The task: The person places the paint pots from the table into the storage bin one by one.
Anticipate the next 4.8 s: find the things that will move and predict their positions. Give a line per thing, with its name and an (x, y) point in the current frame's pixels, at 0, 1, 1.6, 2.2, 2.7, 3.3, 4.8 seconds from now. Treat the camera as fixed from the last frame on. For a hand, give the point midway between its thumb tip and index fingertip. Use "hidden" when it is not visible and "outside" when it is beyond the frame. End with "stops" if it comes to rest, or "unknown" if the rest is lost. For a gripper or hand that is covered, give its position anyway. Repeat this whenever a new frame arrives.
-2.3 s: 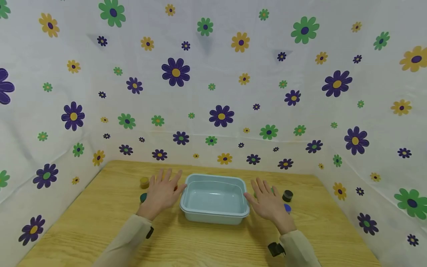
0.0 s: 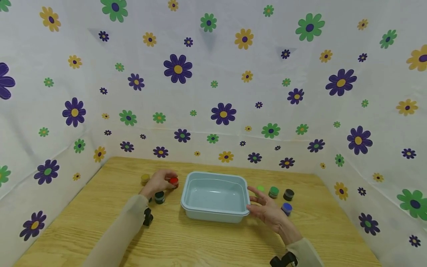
red paint pot: (173, 182) (178, 172) (201, 179) (214, 187) (221, 191) (229, 192) (233, 194)
left hand: (178, 179) (184, 170) (206, 177) (219, 186) (225, 189) (232, 192) (232, 196)

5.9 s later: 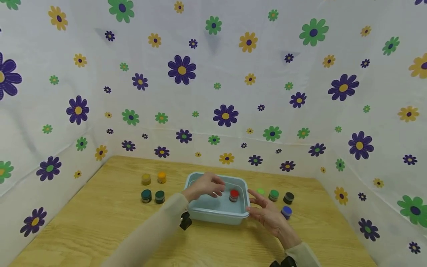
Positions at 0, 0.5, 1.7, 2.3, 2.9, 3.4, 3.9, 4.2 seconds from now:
dark green paint pot: (159, 197) (159, 197) (159, 197) (159, 197) (161, 197) (165, 190) (174, 181) (181, 177)
left hand: (226, 185) (214, 178) (174, 181) (166, 193) (165, 196) (170, 188) (179, 180) (187, 176)

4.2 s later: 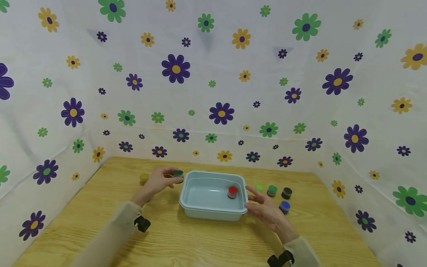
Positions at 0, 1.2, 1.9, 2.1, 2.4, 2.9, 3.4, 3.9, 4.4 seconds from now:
dark green paint pot: (178, 176) (207, 182) (219, 191) (223, 195) (225, 195) (227, 197) (226, 199) (228, 200) (232, 201)
left hand: (184, 174) (213, 181) (223, 190) (226, 194) (229, 195) (230, 196) stops

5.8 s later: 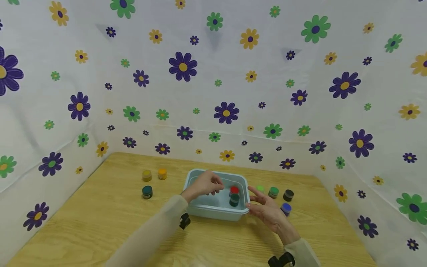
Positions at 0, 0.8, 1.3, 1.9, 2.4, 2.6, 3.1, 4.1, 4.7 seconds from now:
dark teal paint pot: (147, 192) (147, 192) (147, 192) (147, 192) (147, 192) (147, 192) (148, 192) (165, 180) (176, 174)
left hand: (225, 186) (201, 175) (185, 177) (166, 177) (157, 182) (155, 185) (154, 190) (170, 179) (181, 171)

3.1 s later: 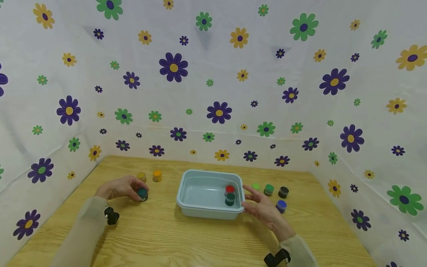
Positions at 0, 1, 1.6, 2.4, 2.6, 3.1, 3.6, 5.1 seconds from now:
dark teal paint pot: (142, 194) (159, 182) (170, 175) (185, 172) (188, 172) (203, 176) (212, 184) (216, 193)
left hand: (149, 193) (164, 181) (175, 173) (190, 168) (193, 168) (209, 174) (216, 181) (220, 191)

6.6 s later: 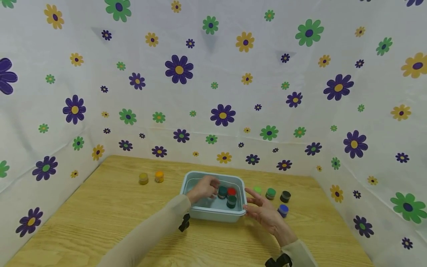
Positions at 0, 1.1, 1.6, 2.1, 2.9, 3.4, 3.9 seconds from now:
left hand: (220, 185) (206, 179) (186, 171) (171, 169) (165, 171) (168, 178) (169, 179)

